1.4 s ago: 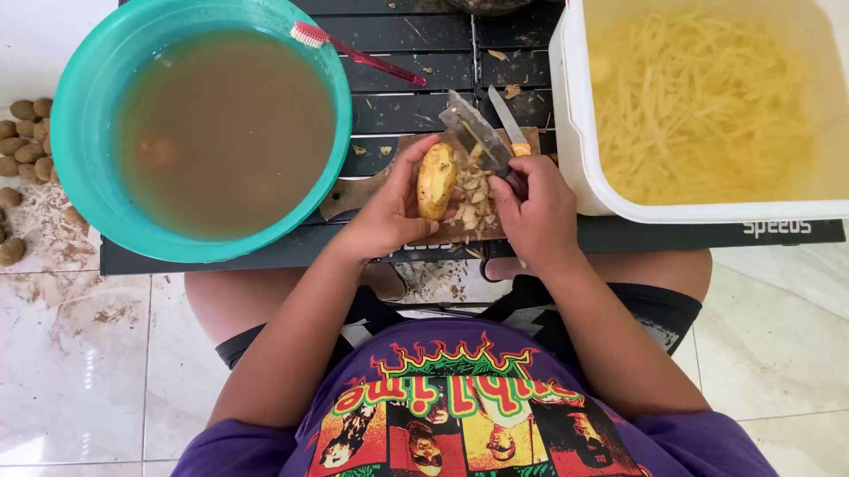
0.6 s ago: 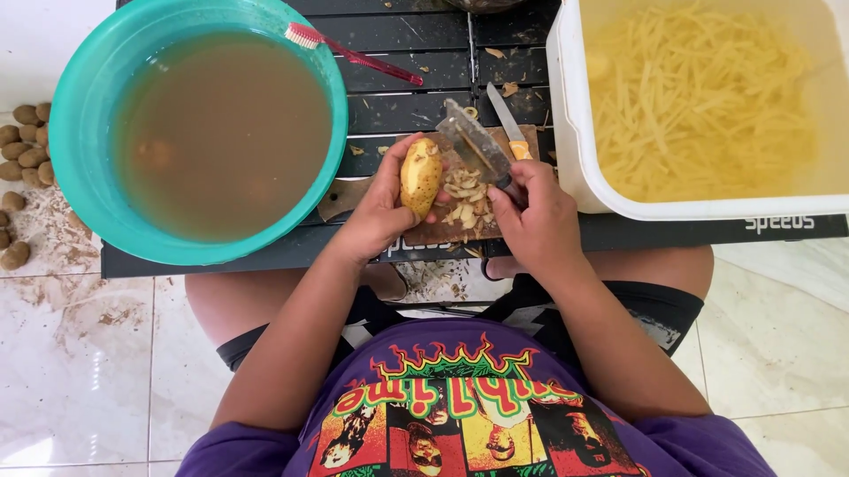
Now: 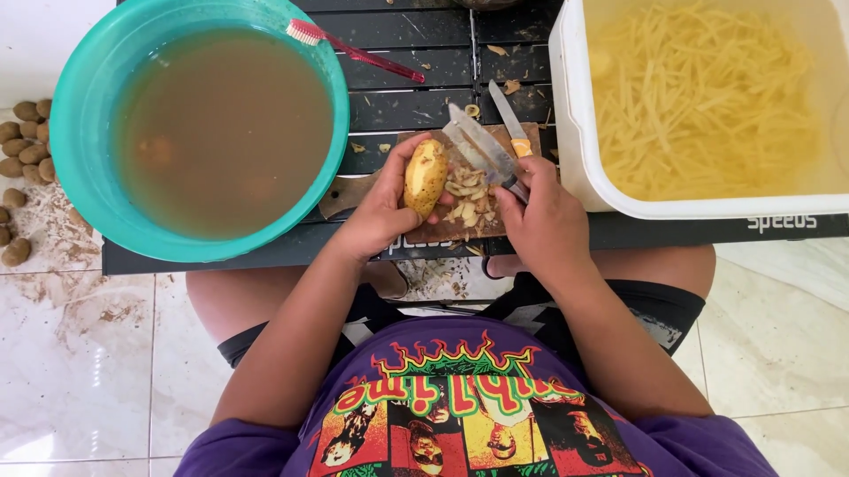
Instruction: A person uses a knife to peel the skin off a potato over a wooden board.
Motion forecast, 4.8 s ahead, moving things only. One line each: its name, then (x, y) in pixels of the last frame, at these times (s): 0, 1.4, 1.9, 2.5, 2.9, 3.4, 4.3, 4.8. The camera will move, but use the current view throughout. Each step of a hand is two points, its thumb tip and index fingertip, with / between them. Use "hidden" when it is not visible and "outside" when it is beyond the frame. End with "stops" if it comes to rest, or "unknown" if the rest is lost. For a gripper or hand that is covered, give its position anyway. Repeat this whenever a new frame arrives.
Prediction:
partly peeled potato: (424, 178) (425, 179) (420, 172) (429, 184) (436, 192) (424, 181) (439, 195) (432, 197)
black-handled slotted peeler knife: (491, 158) (456, 182) (457, 195) (446, 172) (462, 152) (465, 186) (458, 148) (460, 171)
left hand: (421, 221)/(426, 135) (404, 155)/(436, 146) (393, 155)/(427, 146) (405, 168)/(432, 159) (417, 172)/(439, 157) (404, 161)/(424, 145) (423, 175)/(444, 163) (414, 175)/(433, 159)
right hand: (500, 190)/(524, 163) (472, 208)/(486, 192) (471, 218)/(486, 203) (461, 198)/(478, 184) (477, 184)/(492, 174) (481, 210)/(497, 198) (476, 180)/(493, 171) (478, 200)/(495, 189)

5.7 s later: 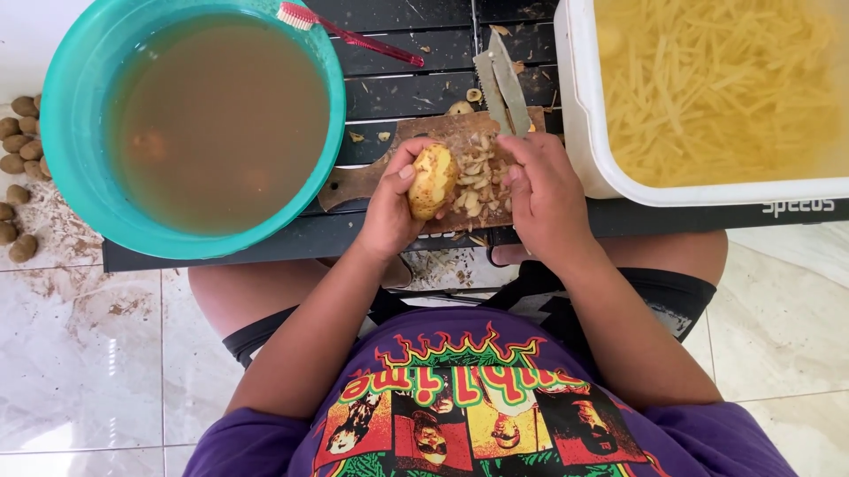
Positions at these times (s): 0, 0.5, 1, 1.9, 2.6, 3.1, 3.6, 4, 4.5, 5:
partly peeled potato: (432, 180) (431, 178) (436, 178) (417, 151) (424, 161) (427, 163) (436, 173) stops
black-handled slotted peeler knife: (508, 103) (477, 148) (485, 147) (450, 199) (446, 181) (454, 183) (454, 162) (465, 151) (456, 158) (464, 164)
left hand: (410, 171)/(435, 144) (415, 170)/(432, 142) (419, 173)/(437, 145) (384, 153)/(407, 122) (384, 160)/(414, 116) (392, 171)/(418, 116) (430, 210)/(428, 121) (433, 215)/(433, 135) (430, 210)/(432, 123) (429, 219)/(436, 132)
right hand: (521, 166)/(502, 140) (502, 184)/(509, 164) (507, 183)/(517, 165) (473, 217)/(482, 197) (465, 208)/(475, 190) (473, 209)/(486, 191) (472, 191)/(488, 174) (481, 179)/(498, 164) (473, 188)/(490, 174) (483, 193)/(500, 179)

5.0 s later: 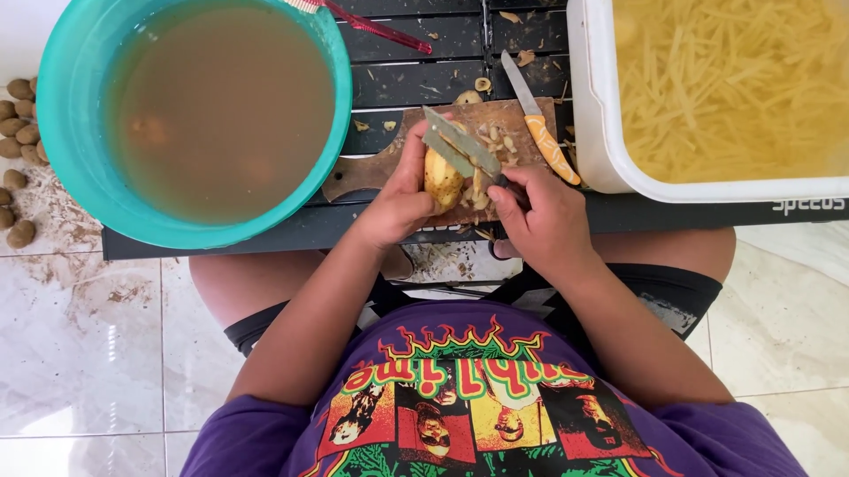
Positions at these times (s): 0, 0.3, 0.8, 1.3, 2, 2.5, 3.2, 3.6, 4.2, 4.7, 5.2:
partly peeled potato: (444, 170) (451, 176) (455, 176) (455, 175) (453, 171) (449, 159) (466, 155) (451, 157) (433, 137) (424, 136) (435, 142)
black-handled slotted peeler knife: (472, 155) (476, 143) (514, 93) (529, 88) (525, 99) (523, 106) (533, 94) (472, 107) (465, 168) (461, 187) (453, 169)
left hand: (435, 212)/(445, 122) (435, 216)/(457, 134) (436, 222)/(468, 130) (439, 224)/(473, 125) (438, 222)/(466, 120) (444, 200)/(447, 116) (466, 186)/(442, 163) (460, 181)/(433, 104) (406, 111)/(440, 112) (395, 128)/(425, 115) (404, 130)/(435, 116)
right hand: (491, 186)/(509, 171) (495, 176)/(512, 167) (529, 143)/(528, 105) (537, 154)/(524, 112) (533, 158)/(557, 90) (532, 164)/(556, 132) (534, 157)/(550, 127) (494, 179)/(525, 129) (491, 201)/(507, 178) (484, 207)/(497, 189) (478, 198)/(490, 180)

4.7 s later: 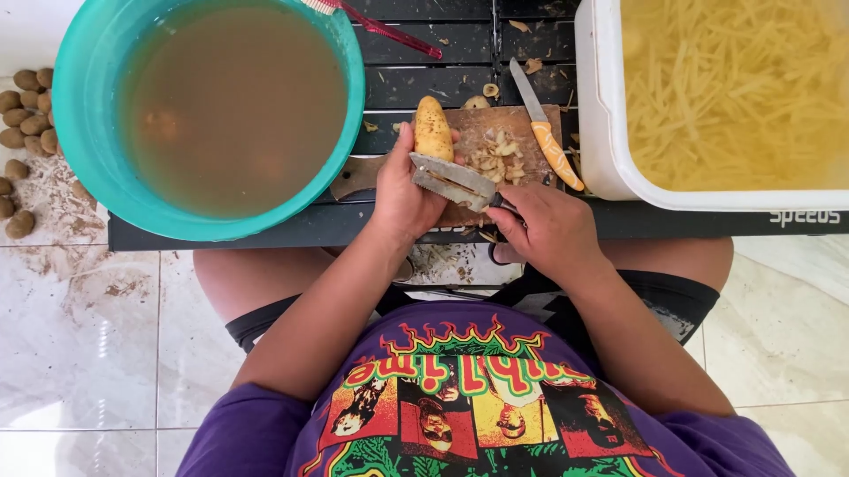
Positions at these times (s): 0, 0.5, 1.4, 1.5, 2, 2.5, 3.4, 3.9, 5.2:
partly peeled potato: (432, 138) (443, 144) (438, 148) (440, 149) (438, 153) (452, 172) (452, 167) (452, 166) (450, 174)
black-handled slotted peeler knife: (468, 188) (461, 171) (469, 172) (468, 165) (473, 174) (477, 141) (544, 89) (533, 109) (491, 150)
left hand: (404, 128)/(434, 118) (413, 131)/(443, 119) (413, 132)/(434, 114) (420, 128)/(441, 106) (416, 133)/(437, 114) (440, 146)/(452, 112) (433, 151)/(458, 121) (433, 150)/(458, 120) (436, 152)/(449, 118)
right hand: (491, 209)/(503, 191) (484, 199)/(497, 182) (490, 203)/(505, 188) (491, 195)/(504, 183) (496, 201)/(507, 188) (497, 176)/(511, 166) (546, 153)/(528, 116) (540, 159)/(556, 90) (515, 185)/(506, 170)

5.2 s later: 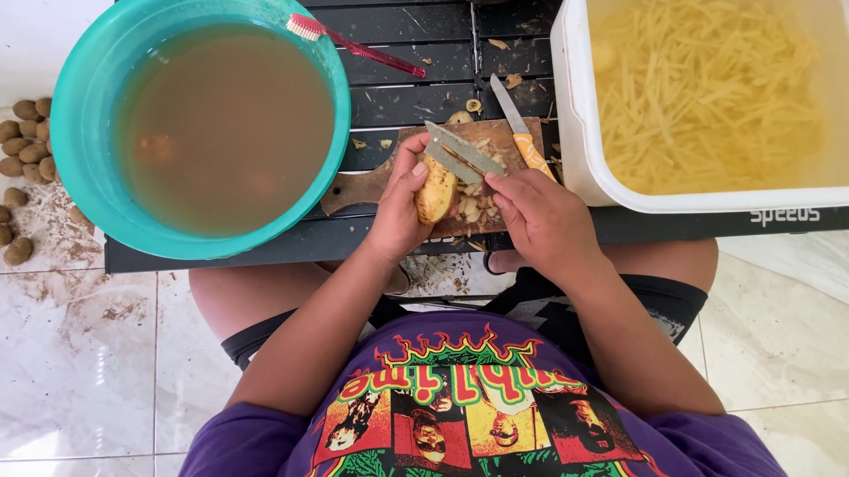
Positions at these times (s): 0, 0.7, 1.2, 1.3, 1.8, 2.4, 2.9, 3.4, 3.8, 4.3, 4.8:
partly peeled potato: (436, 187) (456, 195) (453, 185) (454, 185) (445, 191) (446, 195) (438, 195) (438, 180) (434, 173) (444, 165) (447, 169)
black-handled slotted peeler knife: (474, 163) (496, 135) (510, 131) (510, 127) (491, 185) (489, 164) (474, 190) (489, 171) (471, 197) (468, 201) (466, 178)
left hand: (421, 166)/(433, 133) (445, 191)/(458, 154) (454, 202)/(458, 156) (457, 201)/(458, 154) (466, 205)/(434, 172) (468, 205)/(433, 185) (459, 204)/(426, 183) (447, 195)/(422, 158) (410, 173)/(427, 136) (374, 161)/(428, 125) (387, 166)/(438, 125)
right hand: (498, 195)/(488, 182) (516, 169)/(518, 134) (524, 176)/(525, 129) (526, 175)/(513, 138) (514, 214)/(519, 195) (511, 189)/(515, 179) (502, 220)/(503, 205) (512, 203)/(517, 188) (494, 221)/(498, 203) (486, 223)/(491, 205) (486, 205)/(489, 187)

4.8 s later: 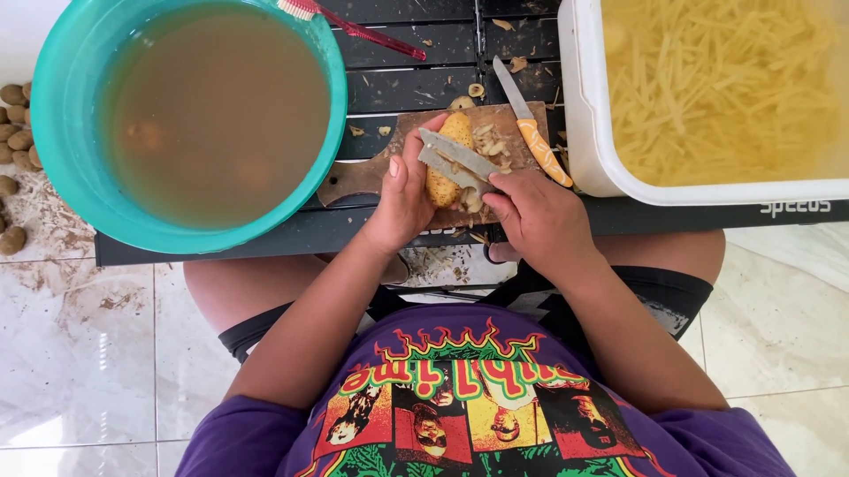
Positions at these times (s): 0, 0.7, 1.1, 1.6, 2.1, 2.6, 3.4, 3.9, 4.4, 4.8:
black-handled slotted peeler knife: (468, 168) (474, 177) (464, 154) (472, 160) (481, 106) (511, 92) (486, 150) (490, 129) (483, 126) (476, 179)
left hand: (385, 156)/(439, 112) (379, 152)/(432, 108) (436, 181)/(448, 115) (438, 194)/(427, 123) (448, 210)/(453, 136) (446, 208)/(441, 125) (421, 171)/(429, 117) (451, 181)/(424, 141) (448, 187)/(440, 143) (384, 146)/(433, 110)
right hand: (488, 197)/(492, 177) (490, 205)/(495, 188) (482, 186)/(487, 168) (490, 189)/(497, 173) (495, 144)/(505, 128) (526, 140)/(527, 100) (504, 188)/(521, 169) (501, 180)/(509, 165) (503, 171)/(516, 146) (497, 206)/(513, 191)

